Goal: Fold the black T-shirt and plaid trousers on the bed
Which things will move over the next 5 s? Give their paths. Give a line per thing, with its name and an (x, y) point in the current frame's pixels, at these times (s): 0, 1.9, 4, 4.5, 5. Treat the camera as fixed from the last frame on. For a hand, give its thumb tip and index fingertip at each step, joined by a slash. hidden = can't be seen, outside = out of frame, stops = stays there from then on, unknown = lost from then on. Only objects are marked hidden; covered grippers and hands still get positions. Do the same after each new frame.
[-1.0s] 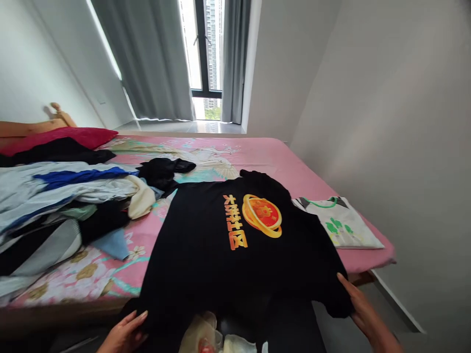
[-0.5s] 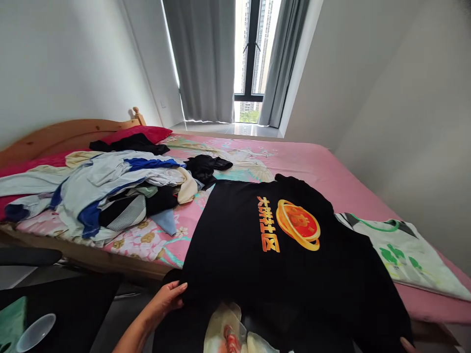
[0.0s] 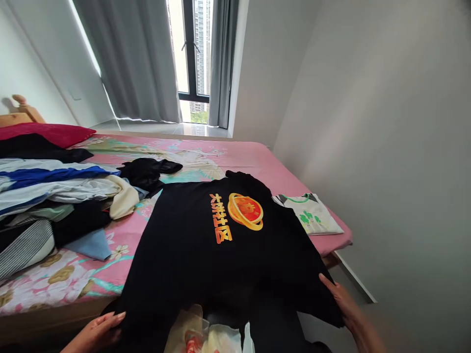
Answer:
black T-shirt with orange logo: (222, 232) (219, 220) (205, 224) stops
right hand: (317, 276)/(309, 274) (279, 211)/(280, 213) (290, 248)/(291, 249) (295, 248)/(297, 253) (294, 249)/(295, 253)

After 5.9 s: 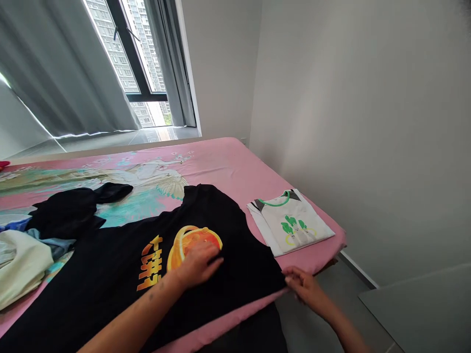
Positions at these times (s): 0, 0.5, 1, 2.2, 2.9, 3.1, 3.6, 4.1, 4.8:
black T-shirt with orange logo: (158, 273) (158, 276) (160, 277) (159, 274) (158, 260) (158, 259) (158, 256) (158, 256) (159, 251)
left hand: (220, 258)/(217, 260) (218, 303)/(224, 296) (220, 304)/(223, 296) (220, 272)/(226, 269) (224, 230)/(222, 222) (230, 224)/(228, 221) (234, 220)/(231, 221) (240, 220)/(232, 223) (238, 216)/(236, 220)
right hand: (284, 274)/(282, 275) (266, 245)/(273, 251) (240, 215)/(243, 211) (285, 256)/(281, 257) (281, 278)/(280, 280) (280, 278)/(285, 287) (280, 276)/(277, 275) (280, 278)/(277, 273) (282, 273)/(285, 284)

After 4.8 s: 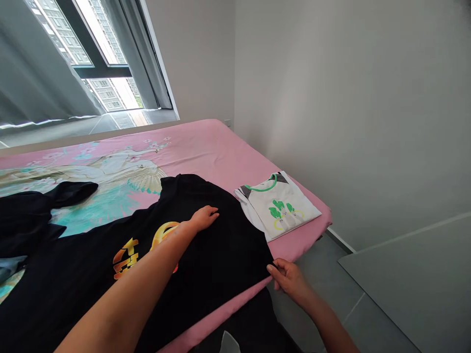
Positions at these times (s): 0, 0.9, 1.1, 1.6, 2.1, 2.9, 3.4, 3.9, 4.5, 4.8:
black T-shirt with orange logo: (132, 258) (130, 285) (135, 287) (135, 287) (135, 287) (134, 291) (123, 300) (124, 301) (126, 297) (126, 297)
left hand: (220, 210)/(218, 213) (178, 313)/(192, 306) (185, 313)/(194, 288) outside/(139, 311) outside outside outside outside outside outside/(12, 327)
right hand: (268, 265)/(272, 275) (271, 264)/(272, 261) (228, 288)/(223, 271) (215, 302)/(214, 274) (218, 307)/(218, 276) (216, 305)/(215, 277) (215, 306)/(215, 277) (217, 299)/(217, 274) (148, 344)/(147, 321) (131, 287)/(133, 282)

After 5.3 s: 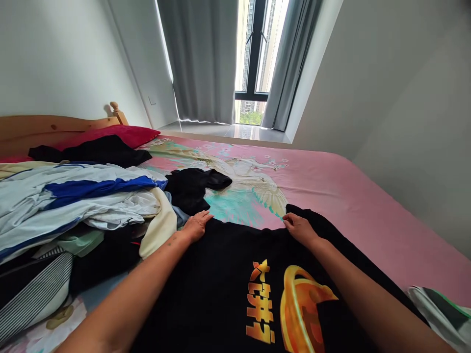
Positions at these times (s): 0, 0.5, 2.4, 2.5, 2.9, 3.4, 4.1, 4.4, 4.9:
black T-shirt with orange logo: (261, 299) (262, 296) (265, 300) (266, 301) (262, 299) (262, 324) (266, 327) (264, 328) (264, 330)
left hand: (203, 225)/(214, 217) (201, 227)/(203, 225) unknown
right hand: (286, 222)/(284, 222) (288, 222)/(291, 229) (296, 210)/(293, 207) (298, 209)/(297, 206) (330, 227)/(325, 223) unknown

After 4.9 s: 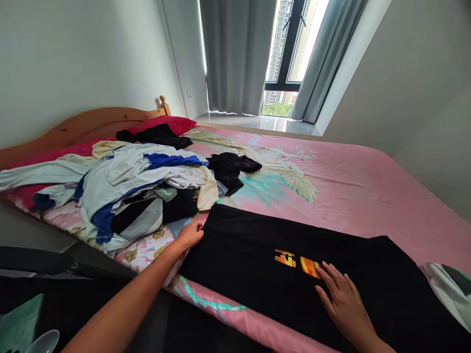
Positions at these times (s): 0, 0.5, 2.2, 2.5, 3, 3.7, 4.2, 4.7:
right hand: (318, 288)/(317, 268) (319, 289)/(318, 270) (318, 288)/(318, 267) (318, 287)/(318, 268) (320, 289)/(320, 270) (323, 284)/(322, 268) outside/(420, 338) outside

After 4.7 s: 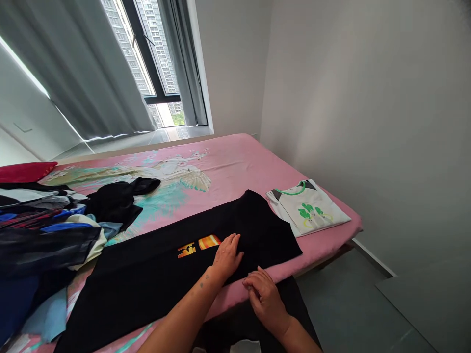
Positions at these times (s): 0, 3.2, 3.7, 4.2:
black T-shirt with orange logo: (190, 257) (186, 248) (188, 244) (189, 251)
left hand: (239, 253)/(242, 236) (238, 224)/(243, 216) (235, 218)/(240, 212) (243, 230)/(248, 220)

